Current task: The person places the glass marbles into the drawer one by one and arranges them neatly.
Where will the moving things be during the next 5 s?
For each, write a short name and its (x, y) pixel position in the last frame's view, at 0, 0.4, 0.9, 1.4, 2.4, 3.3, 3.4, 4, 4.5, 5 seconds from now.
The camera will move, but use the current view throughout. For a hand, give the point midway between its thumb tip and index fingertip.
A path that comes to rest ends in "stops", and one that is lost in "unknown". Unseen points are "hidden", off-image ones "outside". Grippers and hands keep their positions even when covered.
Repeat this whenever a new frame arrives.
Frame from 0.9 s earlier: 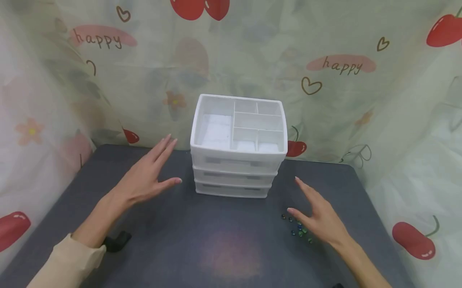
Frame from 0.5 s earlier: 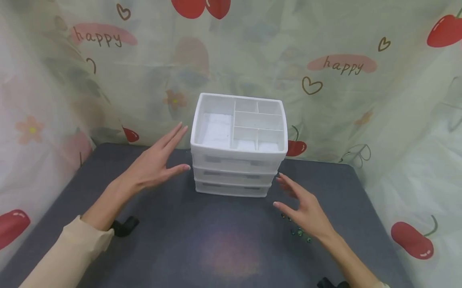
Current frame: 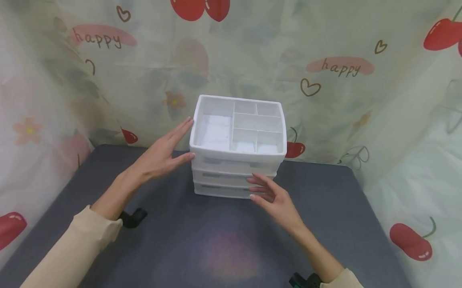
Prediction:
clear plastic drawer: (233, 177) (233, 177) (233, 177) (233, 176) (235, 173) (235, 180) (234, 181) (236, 184) (236, 187) (236, 189)
left hand: (196, 139) (201, 132) stops
right hand: (252, 184) (241, 177) (236, 170) (235, 166) (235, 174) (235, 185) (234, 186) (235, 194) (235, 199) (236, 204)

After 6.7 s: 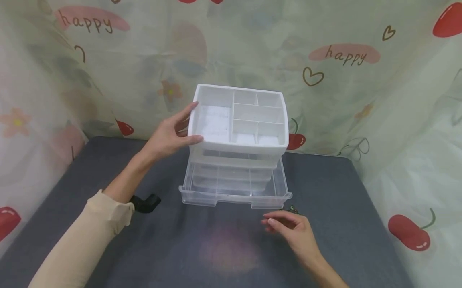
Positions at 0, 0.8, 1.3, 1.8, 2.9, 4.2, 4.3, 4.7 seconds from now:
green glass marble: (309, 234) (309, 234) (309, 234) (309, 234) (308, 230) (316, 193) (315, 191) (313, 182)
right hand: (265, 215) (295, 218) (306, 220) (306, 226) (305, 227) (312, 192) (312, 189) (311, 182)

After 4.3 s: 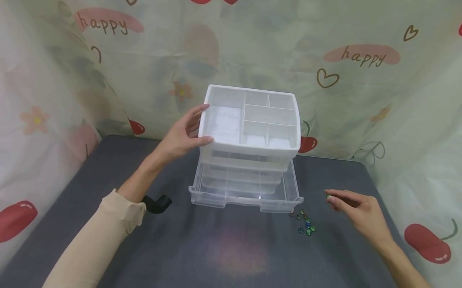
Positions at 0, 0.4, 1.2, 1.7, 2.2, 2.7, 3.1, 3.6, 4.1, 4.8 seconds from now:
green glass marble: (328, 197) (327, 188) (310, 171) (289, 165) (265, 162) (247, 161) (238, 159) (228, 163) (226, 171) (223, 178)
right hand: (324, 194) (323, 186) (308, 172) (287, 167) (265, 165) (246, 164) (237, 161) (228, 164) (226, 172) (226, 177)

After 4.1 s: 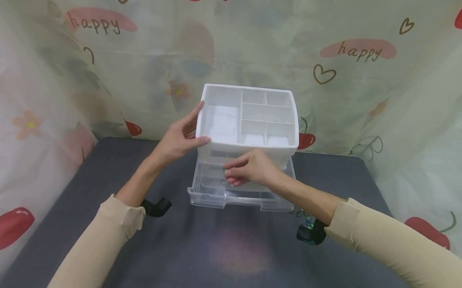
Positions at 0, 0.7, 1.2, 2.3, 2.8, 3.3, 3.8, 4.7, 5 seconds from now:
green glass marble: (224, 170) (221, 178) (216, 182) hidden hidden hidden hidden hidden hidden
right hand: (224, 171) (225, 176) (229, 169) (288, 155) (304, 163) (309, 177) (313, 192) (315, 214) (313, 219)

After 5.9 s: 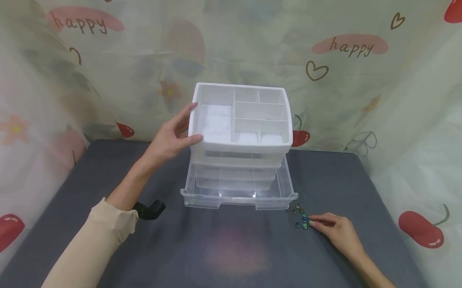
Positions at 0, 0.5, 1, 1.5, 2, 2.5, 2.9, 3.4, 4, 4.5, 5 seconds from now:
bright green glass marble: (310, 221) (314, 215) (319, 200) (320, 186) (312, 171) (303, 163) (292, 157) (279, 151) (256, 149) (240, 152) (223, 167)
right hand: (307, 218) (310, 211) (314, 197) (316, 184) (310, 170) (301, 162) (291, 157) (278, 153) (255, 151) (240, 154) (223, 168)

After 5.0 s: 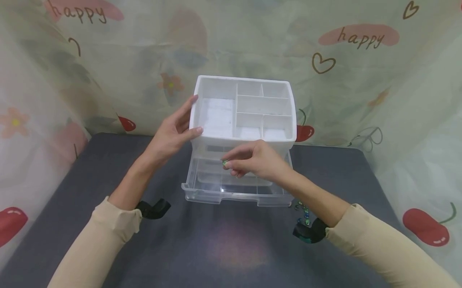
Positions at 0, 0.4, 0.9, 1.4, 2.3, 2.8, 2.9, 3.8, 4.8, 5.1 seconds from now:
bright green glass marble: (225, 163) (221, 170) (219, 178) hidden hidden hidden hidden hidden hidden hidden
right hand: (225, 164) (222, 170) (220, 176) (227, 170) (275, 155) (297, 162) (302, 164) (305, 194) (307, 214) (307, 218)

